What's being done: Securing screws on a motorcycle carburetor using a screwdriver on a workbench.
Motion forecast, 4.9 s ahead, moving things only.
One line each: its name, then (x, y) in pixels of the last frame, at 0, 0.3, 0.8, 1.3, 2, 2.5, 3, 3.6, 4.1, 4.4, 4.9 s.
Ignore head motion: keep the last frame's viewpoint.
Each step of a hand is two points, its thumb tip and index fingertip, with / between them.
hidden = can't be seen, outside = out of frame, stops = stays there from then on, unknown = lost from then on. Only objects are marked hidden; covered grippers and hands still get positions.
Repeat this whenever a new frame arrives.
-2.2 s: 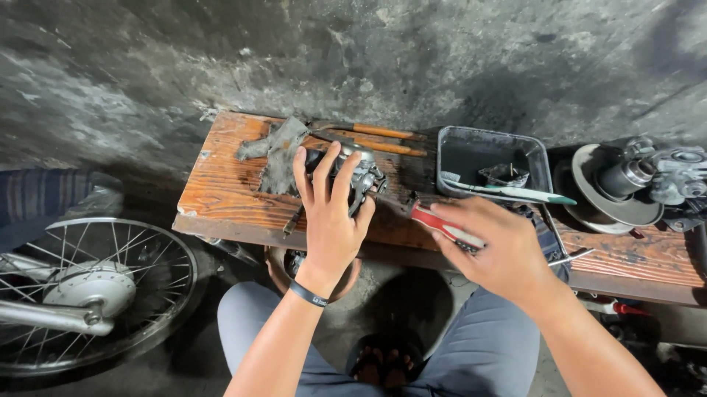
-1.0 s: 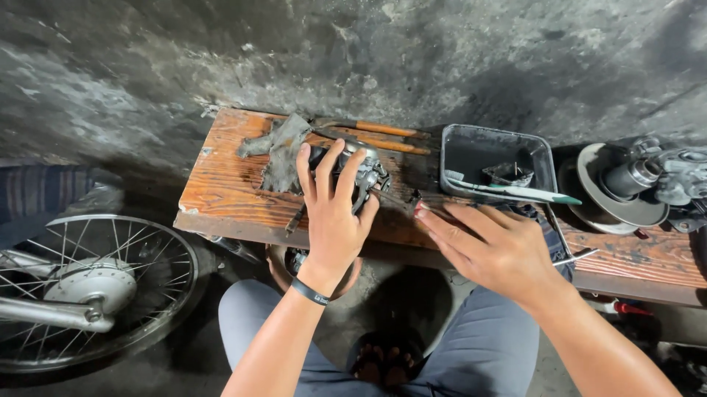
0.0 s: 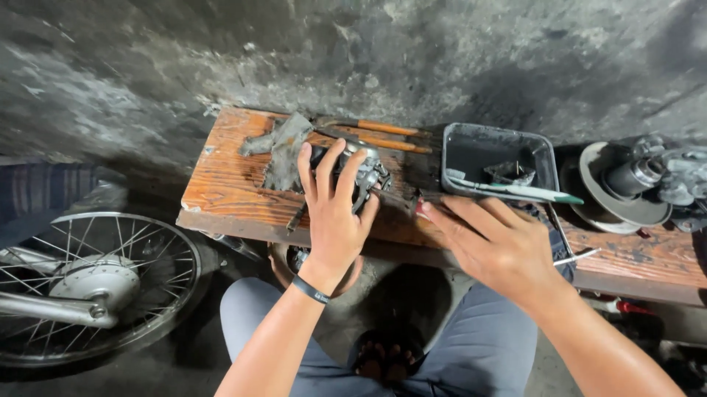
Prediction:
stars-and-stripes handled screwdriver: (426, 210) (428, 210) (428, 218) (431, 218) (431, 221) stops
left hand: (372, 187)/(368, 154) (375, 187)/(367, 152) (375, 185)/(368, 152) (374, 184)/(368, 151) (372, 185)/(367, 151) (375, 182)/(365, 149) (385, 195)/(368, 150) stops
right hand: (445, 215)/(427, 203) (454, 212)/(420, 206) (427, 235)/(423, 208) (437, 235)/(429, 204) (432, 234)/(428, 210) (433, 236)/(425, 207) (431, 236)/(426, 210) (431, 239)/(426, 209) (431, 239)/(425, 209) (435, 229)/(424, 219) (436, 238)/(436, 206)

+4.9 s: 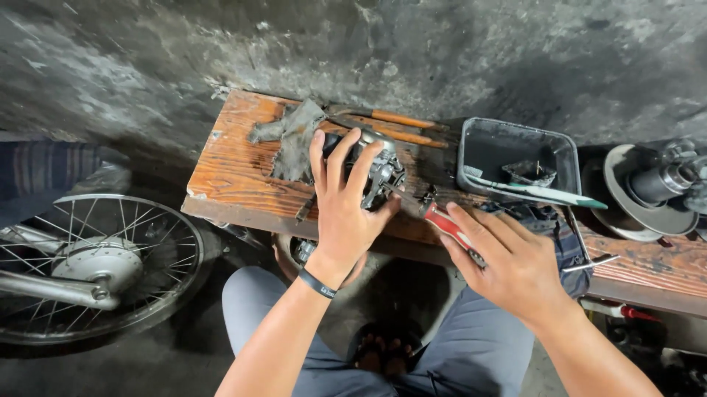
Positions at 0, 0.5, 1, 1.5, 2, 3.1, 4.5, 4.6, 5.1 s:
right hand: (447, 235)/(450, 202) (453, 225)/(441, 206) (459, 222)/(437, 205) (460, 225)/(432, 212) (444, 238)/(441, 206) (446, 239)/(444, 208) (439, 239)/(433, 203) (435, 237)/(432, 204) (449, 226)/(427, 209)

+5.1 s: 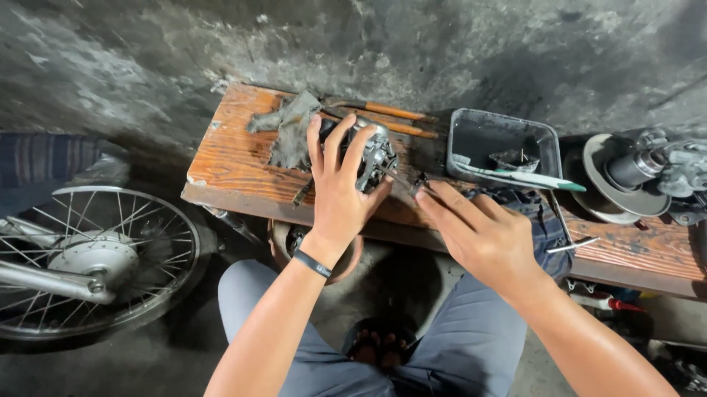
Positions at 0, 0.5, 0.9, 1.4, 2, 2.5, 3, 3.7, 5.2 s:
stars-and-stripes handled screwdriver: (425, 194) (427, 189) (429, 194) (434, 199) (432, 197) (498, 205) (498, 208) (507, 210) (506, 210)
silver motorcycle carburetor: (366, 153) (366, 146) (367, 145) (368, 147) (365, 150) (370, 149) (371, 150) (371, 150) (394, 183)
black choke valve with cable: (327, 130) (326, 122) (328, 122) (328, 125) (324, 127) (328, 125) (326, 125) (331, 130) (401, 209)
left hand: (390, 168)/(376, 125) (390, 165)/(375, 121) (391, 166)/(376, 120) (392, 167)/(377, 123) (390, 169)/(375, 123) (392, 167)/(373, 123) (401, 174)/(367, 119) (352, 155)/(343, 106) (388, 233)/(385, 165)
right hand: (444, 205)/(422, 187) (450, 201)/(421, 186) (433, 198)/(422, 192) (430, 208)/(424, 190) (435, 206)/(426, 185) (503, 224)/(498, 194) (512, 223)/(508, 204) (512, 222)/(515, 207) (400, 215)/(404, 204)

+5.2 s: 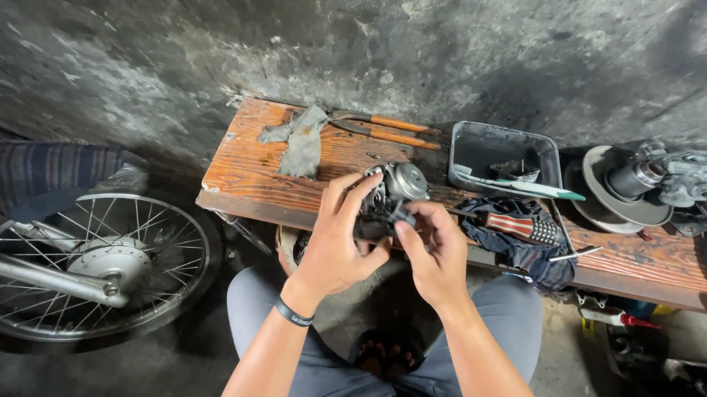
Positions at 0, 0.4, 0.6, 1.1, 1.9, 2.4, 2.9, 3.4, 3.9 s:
silver motorcycle carburetor: (392, 192) (391, 190) (391, 190) (395, 174) (394, 173) (391, 171) (396, 171) stops
small grey rag: (299, 140) (299, 140) (299, 140) (299, 140) (299, 140) (303, 133) (365, 171) (368, 166) (361, 174)
black choke valve with cable: (400, 217) (411, 224) (418, 224) (423, 221) (419, 236) (417, 235) (412, 232) stops
left hand: (386, 239)/(383, 174) (372, 219)/(381, 175) (393, 221)/(384, 176) (387, 204)/(391, 157) (333, 150)/(334, 121) (299, 128)/(297, 127) (389, 163)/(381, 158) (375, 143)/(368, 148) (379, 163)/(373, 160)
right hand: (399, 223)/(403, 213) (426, 227)/(416, 214) (436, 221)/(420, 210) (437, 215)/(420, 192) (430, 225)/(421, 166) (426, 223)/(420, 164) (420, 232)/(416, 169) (417, 220)/(418, 164) (415, 228)/(415, 170)

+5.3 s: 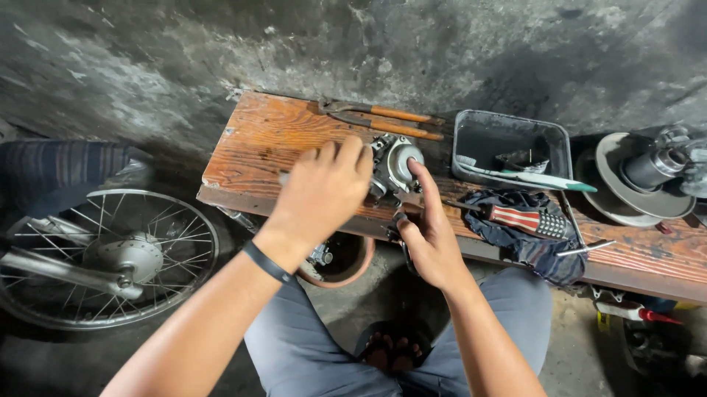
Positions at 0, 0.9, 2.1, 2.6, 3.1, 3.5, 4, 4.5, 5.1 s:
small grey rag: (285, 179) (343, 164) (352, 174) (344, 170) (337, 166) (342, 166) (348, 165) (343, 185) (336, 208)
left hand: (355, 157)/(360, 154) (350, 161)/(356, 150) (358, 155)/(364, 150) (351, 161)/(357, 156) (342, 164)/(351, 149) (349, 159)/(348, 166) (347, 169)/(354, 158) (345, 166)/(351, 159) (353, 176)/(357, 161)
right hand: (403, 221)/(408, 157) (399, 225)/(405, 161) (399, 220)/(405, 163) (396, 228)/(401, 171) (395, 229)/(400, 172) (391, 223)/(393, 165) (391, 220)/(396, 164) stops

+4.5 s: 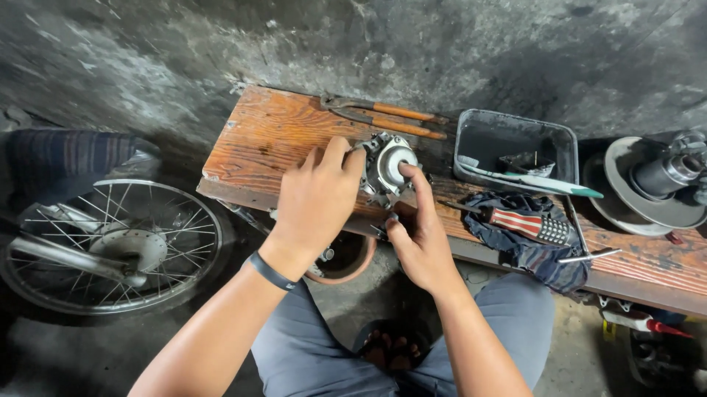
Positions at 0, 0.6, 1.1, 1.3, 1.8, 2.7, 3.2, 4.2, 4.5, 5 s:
small grey rag: (344, 182) (337, 205) (350, 189) (347, 190) (338, 193) (360, 146) (334, 180) (378, 252) (375, 250) (369, 273)
black choke valve with cable: (389, 226) (391, 219) (390, 220) (388, 221) (388, 220) (392, 218) (395, 224) (412, 231) (419, 232) (423, 246)
left hand: (347, 163)/(353, 156) (354, 173)/(360, 158) (357, 171)/(366, 148) (353, 159)/(364, 150) (365, 156)/(372, 145) (359, 136)/(359, 128) (329, 140)/(333, 133) (389, 220)/(385, 230) (385, 226)/(390, 225) (400, 265)/(397, 252)
right hand: (391, 221)/(398, 163) (393, 216)/(401, 161) (393, 215)/(404, 158) (392, 215)/(401, 157) (389, 214)/(399, 157) (391, 210)/(401, 154) (404, 212)/(421, 158) (418, 239)/(418, 220) (439, 237)/(434, 220) (443, 253)/(440, 235)

